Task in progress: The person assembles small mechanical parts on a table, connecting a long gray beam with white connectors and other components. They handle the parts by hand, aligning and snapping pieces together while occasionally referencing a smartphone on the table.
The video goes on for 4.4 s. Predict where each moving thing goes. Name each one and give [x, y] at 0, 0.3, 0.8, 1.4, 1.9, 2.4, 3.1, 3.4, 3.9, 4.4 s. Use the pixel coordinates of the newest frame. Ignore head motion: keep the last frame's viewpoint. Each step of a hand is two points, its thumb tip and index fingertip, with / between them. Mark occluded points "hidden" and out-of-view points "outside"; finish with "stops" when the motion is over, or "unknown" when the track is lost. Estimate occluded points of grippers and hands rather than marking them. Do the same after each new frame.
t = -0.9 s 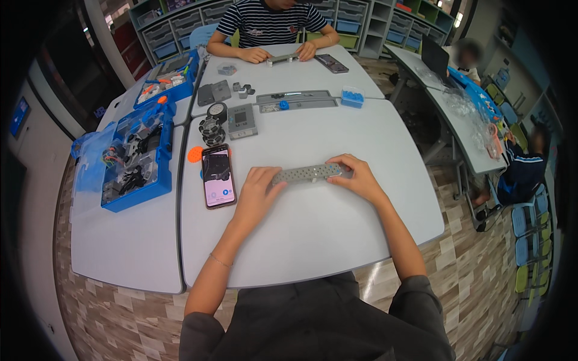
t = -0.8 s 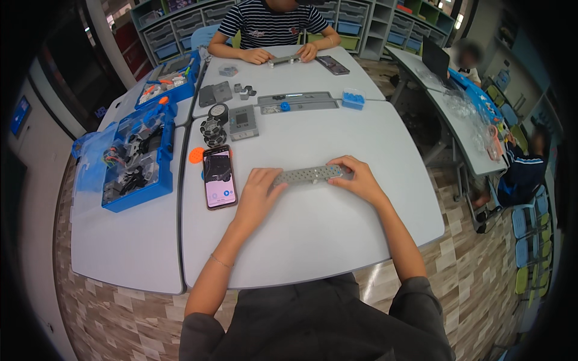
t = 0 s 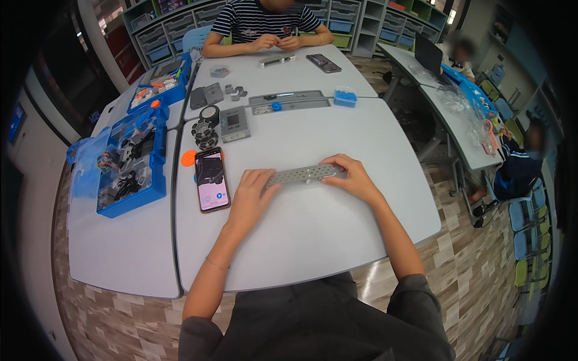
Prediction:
small gray square plate: hidden hidden hidden [251, 183] [264, 166] [294, 185] [332, 153] [329, 154] [331, 152] [333, 157]
left hand: [278, 186]/[272, 171] [278, 187]/[272, 171] [277, 193]/[269, 170] [262, 197]/[255, 181] [265, 179]/[258, 164] [293, 200]/[287, 181] [277, 191]/[272, 170] stops
right hand: [325, 182]/[323, 167] [323, 182]/[322, 166] [325, 183]/[322, 166] [333, 184]/[330, 160] [341, 159]/[343, 141] [296, 192]/[292, 175] [342, 147]/[328, 143] [338, 149]/[325, 145] [341, 148]/[328, 145] [341, 150]/[327, 150]

